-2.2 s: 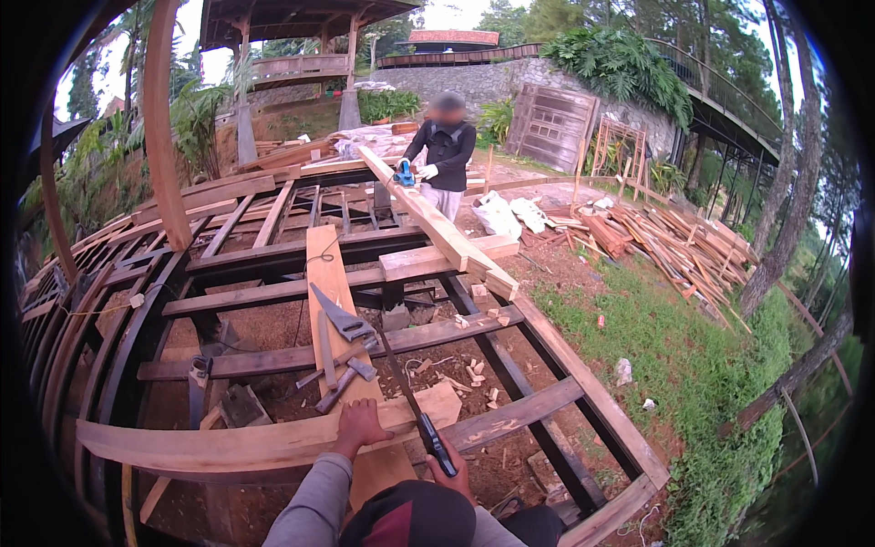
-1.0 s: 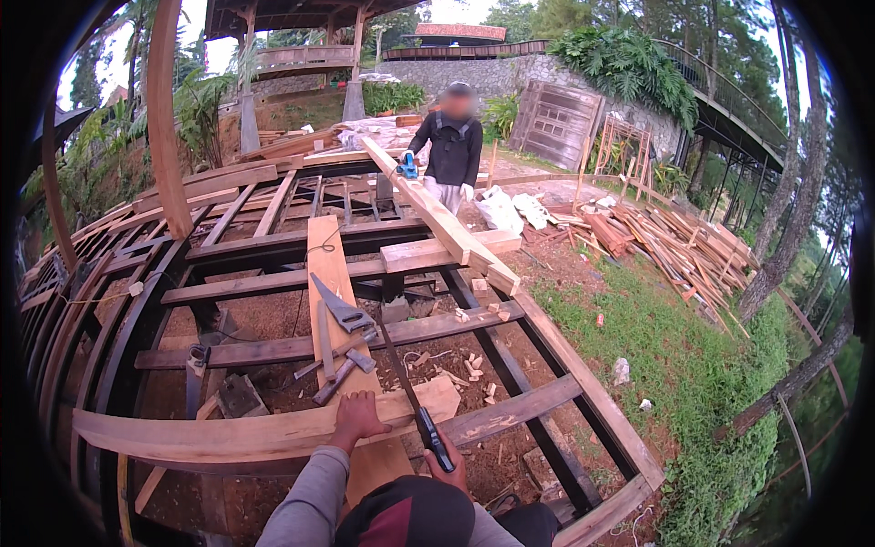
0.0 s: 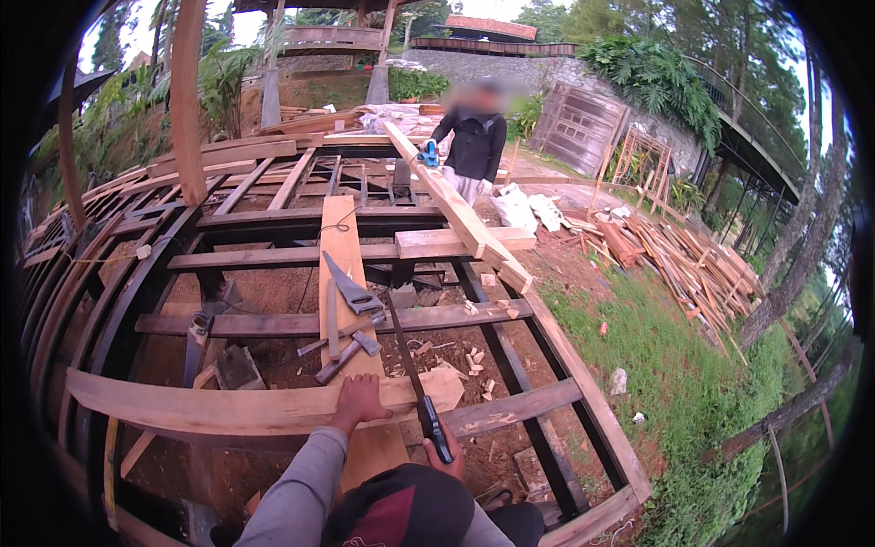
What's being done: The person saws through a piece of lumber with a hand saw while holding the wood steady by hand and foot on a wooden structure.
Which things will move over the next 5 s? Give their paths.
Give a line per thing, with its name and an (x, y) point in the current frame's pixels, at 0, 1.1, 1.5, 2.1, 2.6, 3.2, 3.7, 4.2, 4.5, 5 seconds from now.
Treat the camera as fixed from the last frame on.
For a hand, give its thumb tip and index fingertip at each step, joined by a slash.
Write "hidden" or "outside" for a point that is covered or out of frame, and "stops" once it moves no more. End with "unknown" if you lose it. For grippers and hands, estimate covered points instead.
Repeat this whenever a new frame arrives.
hand saw with black and blue handle: (417, 386) (416, 386) (417, 381) (443, 446) (444, 454) (442, 449) (441, 449) (440, 449) (442, 429) (442, 440)
thick tapered lumber beam: (262, 409) (275, 409) (277, 402) stops
left hand: (390, 414)/(372, 384) (390, 422)/(379, 377) stops
right hand: (426, 441)/(438, 421) (426, 439)/(437, 418) (432, 436)/(445, 415) (474, 533)/(488, 497) (471, 538)/(483, 504) (471, 541)/(482, 505) (464, 543)/(478, 512) (466, 544)/(478, 504) (454, 491)/(470, 457) (459, 499)/(473, 468)

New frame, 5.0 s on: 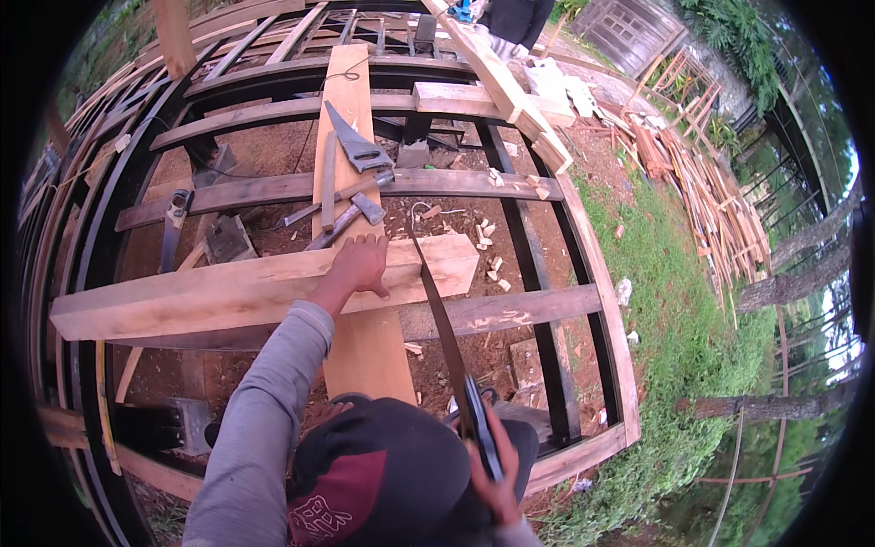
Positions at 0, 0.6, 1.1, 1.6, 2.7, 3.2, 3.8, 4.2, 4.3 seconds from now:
hand saw with black and blue handle: (451, 353) (435, 338) (438, 352) (455, 378) (446, 337) (447, 348) (437, 283) (442, 327) (441, 289)
thick tapered lumber beam: (260, 289) (253, 296) (243, 298) (254, 295) (270, 287) (269, 286) (272, 286) (262, 285) (264, 284)
right hand: (463, 431)/(484, 394) (447, 414)/(466, 380) (465, 443)/(484, 409) (467, 470)/(490, 433) (453, 416)/(475, 383) (454, 428)/(474, 396) (442, 368)/(462, 338) (451, 420)/(472, 389) (446, 379)/(463, 350)

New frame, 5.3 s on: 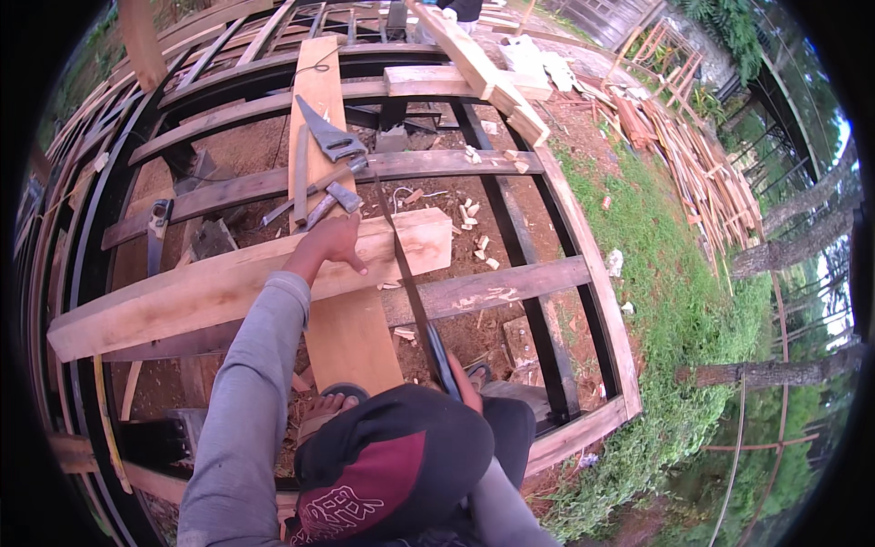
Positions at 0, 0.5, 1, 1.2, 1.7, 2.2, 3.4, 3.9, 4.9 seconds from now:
hand saw with black and blue handle: (416, 304) (420, 344) (416, 341) (410, 281) (404, 264) (392, 284) (402, 259) (396, 255) (417, 336)
thick tapered lumber beam: (246, 279) (244, 280) (256, 284) (254, 293) (233, 297) (222, 303) (216, 305) (203, 310) (243, 300)
left hand: (357, 276)/(345, 226) (346, 284)/(334, 235) (347, 287)/(341, 239) (352, 292)/(347, 246) (353, 288)/(346, 240) (352, 286)/(343, 236) (314, 312)/(298, 243) (349, 293)/(334, 248) (350, 298)/(331, 256)
right hand: (428, 392)/(444, 357) (440, 448)/(456, 408) (437, 427)/(453, 385) (417, 358)/(434, 318) (404, 331)/(424, 296) (400, 354)/(420, 327) (413, 339)/(432, 301) (421, 330)/(429, 301) (438, 417)/(450, 382)

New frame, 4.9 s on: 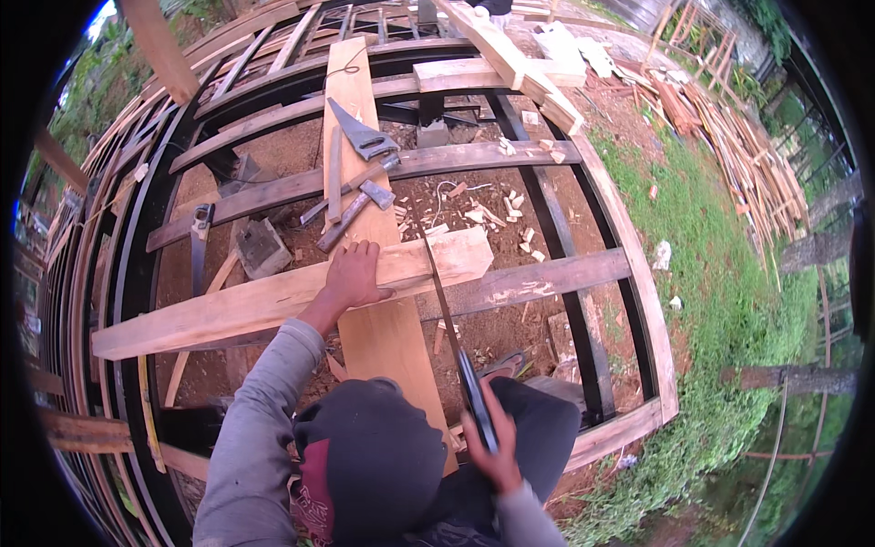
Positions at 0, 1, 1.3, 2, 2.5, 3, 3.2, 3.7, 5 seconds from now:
hand saw with black and blue handle: (451, 332) (465, 370) (439, 304) (474, 386) (466, 370) (452, 346) (463, 370) (469, 396) (450, 276)
thick tapered lumber beam: (290, 295) (300, 296) (292, 299) (299, 297) (290, 300) (293, 297) (307, 297) (305, 296) (311, 291)
right hand: (466, 413)/(481, 379) (480, 456)/(497, 418) (450, 383)/(466, 347) (492, 480)/(513, 444) (484, 453)/(500, 415) (469, 426)/(485, 389) (474, 454)/(492, 420) (484, 482)/(504, 447) (455, 351)/(472, 318)

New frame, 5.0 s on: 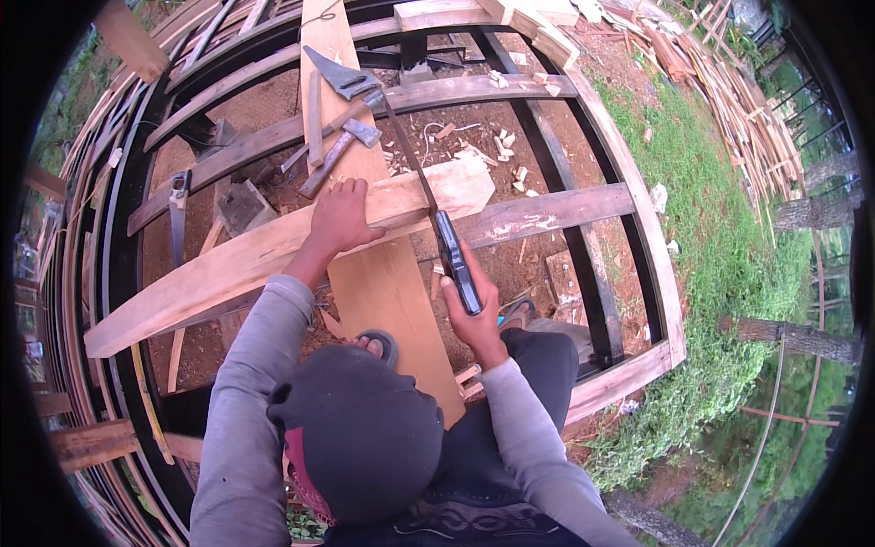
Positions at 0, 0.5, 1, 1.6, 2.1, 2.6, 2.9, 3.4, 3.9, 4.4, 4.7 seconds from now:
hand saw with black and blue handle: (433, 208) (428, 209) (431, 232) (465, 322) (433, 233) (421, 273) (394, 250) (419, 225) (456, 317) (449, 304) (420, 209)
thick tapered lumber beam: (283, 246) (281, 248) (275, 254) (274, 258) (277, 269) (315, 268) (333, 257) (269, 253) (277, 246) (286, 231) (278, 235)
left hand: (376, 235)/(354, 195) (374, 230)/(353, 193) (369, 238)/(346, 195) (355, 250)/(335, 206) (359, 265)/(342, 225) (353, 284)/(342, 257) (352, 278)/(337, 242) (350, 242)/(331, 200) (351, 240)/(332, 196) (338, 223)/(324, 180) (340, 219)/(325, 172)
right hand: (447, 291)/(463, 253) (446, 298)/(460, 261) (453, 331)/(464, 293) (488, 410)/(504, 368) (448, 342)/(457, 312) (438, 338)/(445, 320) (434, 342)/(445, 332) (429, 326)/(440, 288) (476, 435)/(498, 385) (467, 424)/(487, 370) (429, 301)/(445, 253)

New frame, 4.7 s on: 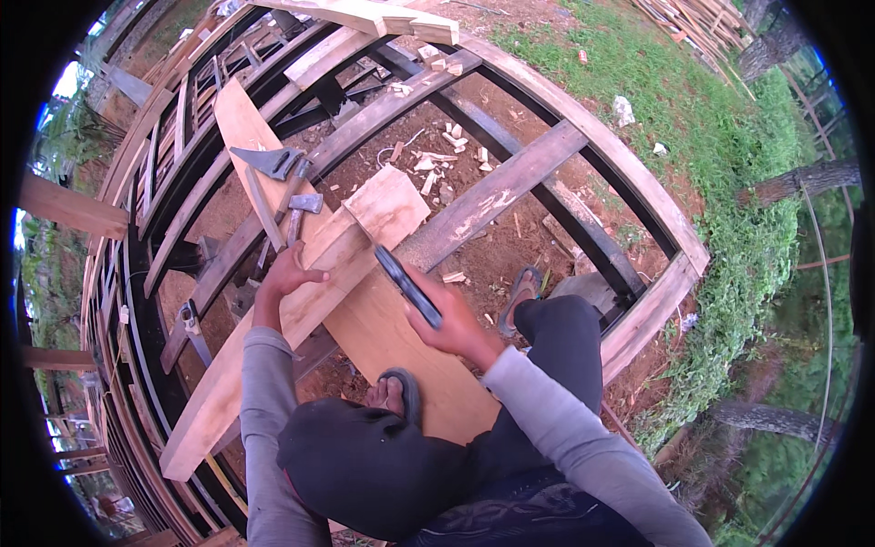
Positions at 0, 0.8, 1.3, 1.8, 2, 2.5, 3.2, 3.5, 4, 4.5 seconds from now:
hand saw with black and blue handle: (376, 248) (420, 296) (435, 294) (428, 289) (363, 236) (360, 227) (446, 322) (374, 240) (373, 235) (389, 246)
left hand: (328, 279)/(302, 242) (325, 275)/(302, 240) (329, 265)/(309, 236) (328, 263)/(310, 237) (328, 265)/(310, 237) (333, 268)/(313, 238) (336, 276)/(314, 242) (329, 284)/(307, 247) (333, 288)/(305, 252) (344, 295)/(316, 261)
right hand: (419, 324)/(417, 275) (472, 375)/(465, 321) (494, 380)/(488, 335) (489, 366)/(486, 323) (423, 300)/(418, 261) (417, 292)/(413, 254) (520, 434)/(515, 384) (408, 310)/(408, 258) (398, 298)/(400, 254) (419, 316)/(418, 274)

